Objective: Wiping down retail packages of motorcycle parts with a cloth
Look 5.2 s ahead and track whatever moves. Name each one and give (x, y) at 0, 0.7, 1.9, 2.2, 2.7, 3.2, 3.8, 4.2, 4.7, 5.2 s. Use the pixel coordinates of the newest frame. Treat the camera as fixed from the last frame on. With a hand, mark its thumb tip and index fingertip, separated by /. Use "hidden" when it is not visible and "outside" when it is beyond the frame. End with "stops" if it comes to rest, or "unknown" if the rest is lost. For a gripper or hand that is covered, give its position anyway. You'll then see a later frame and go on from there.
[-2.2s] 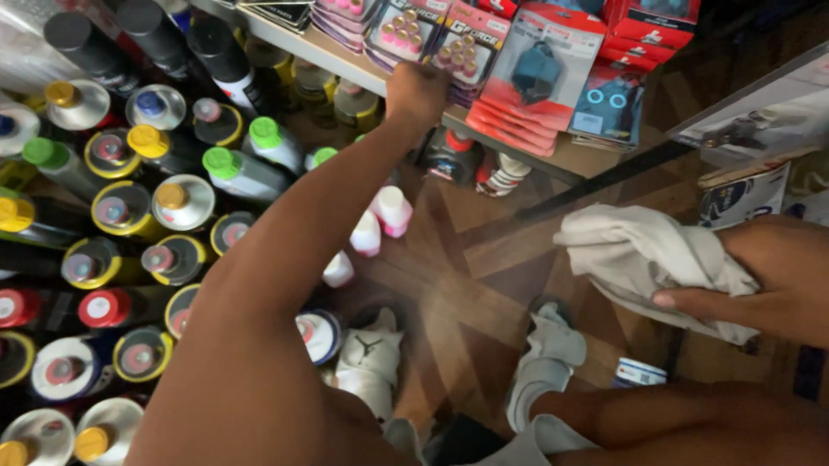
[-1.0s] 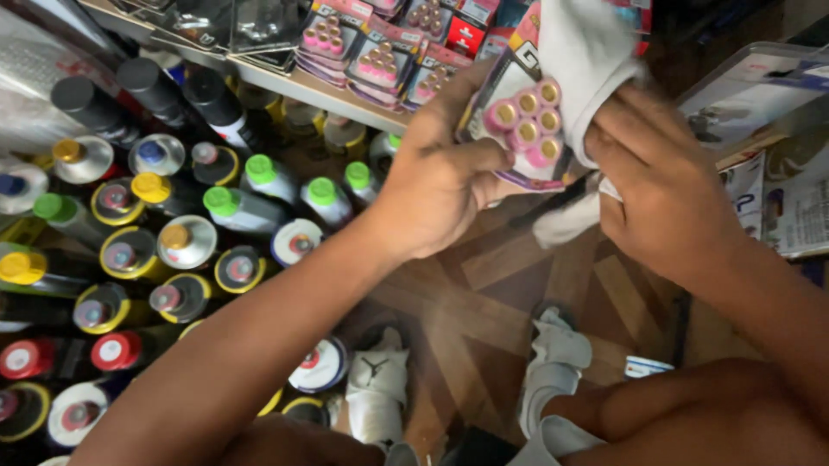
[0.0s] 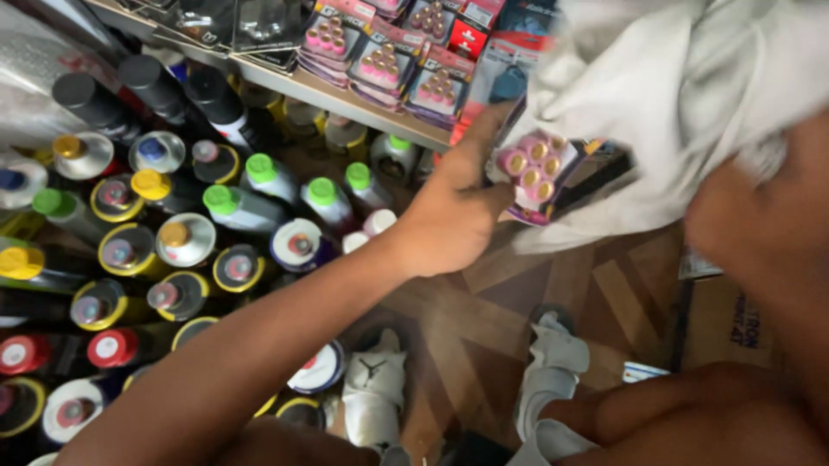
white cloth: (661, 110) (719, 129) (565, 202) (568, 172) (598, 190) (566, 164) (629, 214) (589, 155) (520, 265) (617, 168)
pink GForce roller weight pack: (541, 158) (547, 123) (543, 119) (569, 116) (530, 111) (612, 120) (588, 170) (549, 87) (525, 66) (598, 115)
left hand: (509, 197)/(537, 113) (497, 170)/(521, 106) (489, 106)/(504, 94) (520, 93)/(549, 103) (465, 70)/(508, 65) (521, 63)/(570, 112) (571, 139)/(584, 134) (500, 69)/(516, 62) (466, 53)/(483, 44) (562, 106)/(585, 94)
right hand: (711, 161)/(701, 109) (656, 140)/(664, 118) (568, 210)/(570, 146) (534, 192)/(552, 111) (616, 174)/(614, 154) (534, 209)/(542, 168) (667, 82)/(697, 59) (570, 160)/(595, 132) (538, 164)/(550, 146) (593, 157)/(605, 106)

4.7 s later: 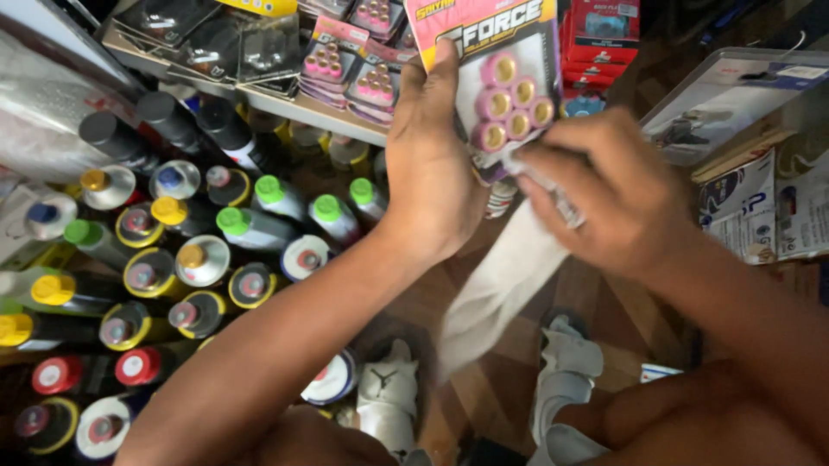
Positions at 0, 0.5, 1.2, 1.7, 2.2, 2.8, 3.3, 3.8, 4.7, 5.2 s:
white cloth: (512, 265) (596, 165) (625, 221) (621, 217) (540, 236) (484, 210) (488, 253) (552, 170) (528, 265) (599, 279)
pink GForce roller weight pack: (499, 71) (568, 114) (574, 133) (645, 77) (537, 72) (481, 103) (473, 130) (490, 149) (460, 187) (457, 73)
left hand: (438, 63)/(459, 53) (529, 109)/(555, 95) (501, 107)/(522, 86) (579, 143)/(573, 86) (463, 91)/(536, 76) (416, 79)/(487, 75) (423, 114)/(466, 113) (452, 134)/(502, 166) (444, 176)/(461, 188) (454, 109)/(466, 68)
right hand: (525, 165)/(533, 146) (573, 156)/(578, 105) (693, 112)/(685, 100) (669, 102)/(668, 71) (540, 174)/(547, 93) (494, 202)/(489, 180) (507, 196)/(501, 189) (628, 100)/(643, 79) (573, 200)/(571, 202) (574, 249)/(571, 245)

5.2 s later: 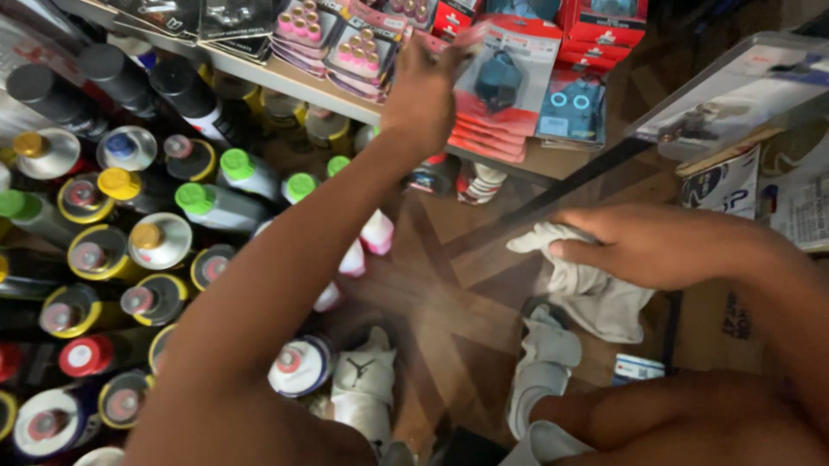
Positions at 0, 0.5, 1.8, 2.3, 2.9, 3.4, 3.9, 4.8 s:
white cloth: (589, 285) (563, 273) (548, 227) (589, 241) (532, 192) (527, 284) (582, 168) (552, 210)
pink GForce roller weight pack: (447, 54) (518, 84) hidden hidden (545, 90) stops
pink GForce roller weight pack: (360, 45) (360, 45) (532, 88) (551, 137) (467, 70) (474, 77) (530, 189) (477, 100)
left hand: (442, 93)/(457, 49) (517, 123)/(508, 73) (526, 148)/(497, 92) (515, 105)/(557, 131) (409, 46)/(477, 43) (427, 42)/(521, 36) (506, 95)/(575, 117) (449, 56)/(503, 119)
right hand: (566, 254)/(561, 248) (549, 250)/(561, 245) (578, 126)/(544, 142) (586, 154)/(580, 127) (573, 211)/(529, 201) (572, 194)/(547, 151) (561, 171)/(555, 124) (571, 152)/(596, 114)

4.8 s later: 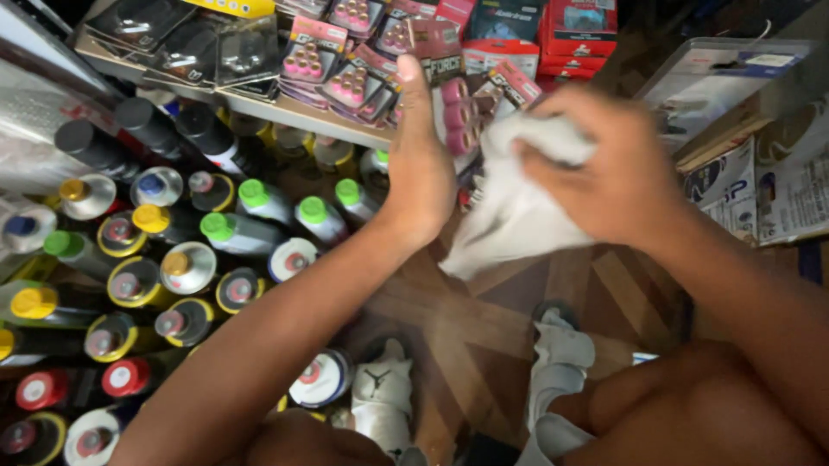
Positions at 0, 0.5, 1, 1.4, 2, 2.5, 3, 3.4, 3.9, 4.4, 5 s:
white cloth: (525, 194) (486, 175) (543, 171) (550, 149) (607, 127) (484, 141) (507, 69) (502, 79) (475, 203) (511, 298) (488, 284)
pink GForce roller weight pack: (447, 104) (463, 81) hidden hidden (523, 147) (528, 136) hidden (551, 147) (436, 90) (544, 51) (529, 72)
left hand: (412, 69)/(466, 116) (364, 61)/(446, 53) (381, 37)/(503, 40) (491, 105)/(477, 31) (475, 89)/(528, 105) (431, 73)/(502, 95) (446, 79)/(525, 60) (415, 85)/(472, 72) (379, 80)/(389, 57) (552, 87)/(516, 39) (489, 83)/(464, 67)
right hand: (536, 142)/(552, 107) (521, 170)/(493, 146) (567, 135)/(577, 121) (525, 145)/(533, 95) (620, 84)/(648, 49) (489, 200)/(478, 124) (506, 110)/(507, 41) (498, 124)/(482, 64) (499, 224)/(478, 181) (574, 297)/(544, 274) (556, 290)/(526, 265)

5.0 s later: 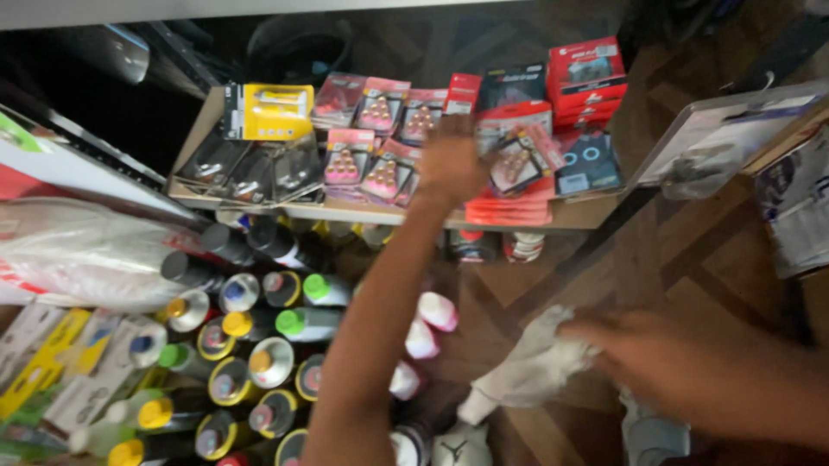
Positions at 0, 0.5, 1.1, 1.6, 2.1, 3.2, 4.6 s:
white cloth: (531, 362) (590, 297) (573, 224) (575, 240) (609, 248) (592, 183) (525, 259)
pink GForce roller weight pack: (387, 172) (388, 167) (473, 207) (570, 259) hidden hidden (485, 221)
left hand: (496, 151)/(470, 140) (415, 178)/(372, 166) (421, 166)/(466, 160) (508, 204)/(534, 194) (561, 224)/(580, 178) (559, 224)/(566, 169) (440, 153)/(447, 148)
right hand: (606, 364)/(568, 337) (638, 303)/(606, 269) (628, 202)/(645, 167) (588, 175)/(591, 110) (625, 154)/(624, 115) (608, 218)/(595, 171) (549, 263)/(533, 220)

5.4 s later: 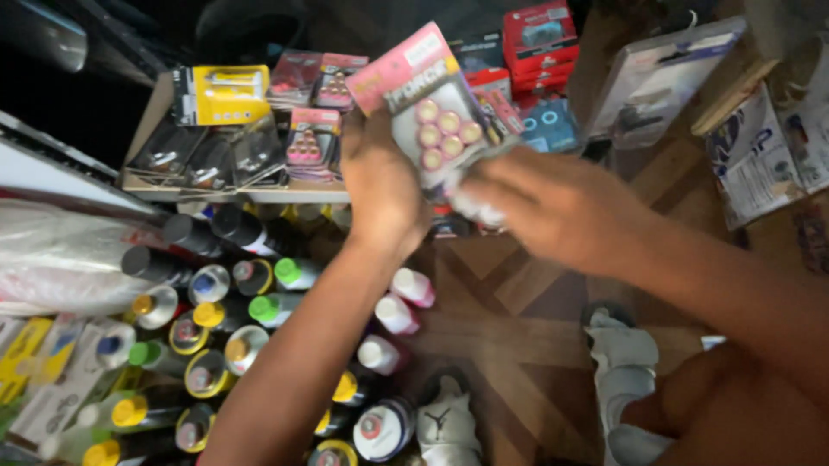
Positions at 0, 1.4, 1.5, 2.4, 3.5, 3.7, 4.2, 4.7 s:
white cloth: (477, 192) (565, 170) (606, 130) (582, 312) (543, 349) (555, 359) (525, 187) (512, 188)
pink GForce roller weight pack: hidden (388, 162) (409, 155) (391, 122) (457, 126) stops
pink GForce roller weight pack: (356, 152) (356, 152) (356, 152) (356, 152) (356, 152) (366, 150) (384, 179) (472, 169)
left hand: (383, 114)/(401, 98) (370, 101)/(410, 98) (411, 119)/(432, 108) (393, 108)/(402, 109) (368, 157)/(353, 149) (387, 167)/(362, 151) (386, 133)/(426, 131) (492, 153)/(509, 141)
right hand: (509, 210)/(468, 182) (613, 137)/(629, 94) (644, 131)/(639, 90) (572, 338)/(578, 310) (551, 360)/(542, 317) (555, 353)/(545, 307) (554, 176)/(564, 119) (515, 191)/(515, 112)

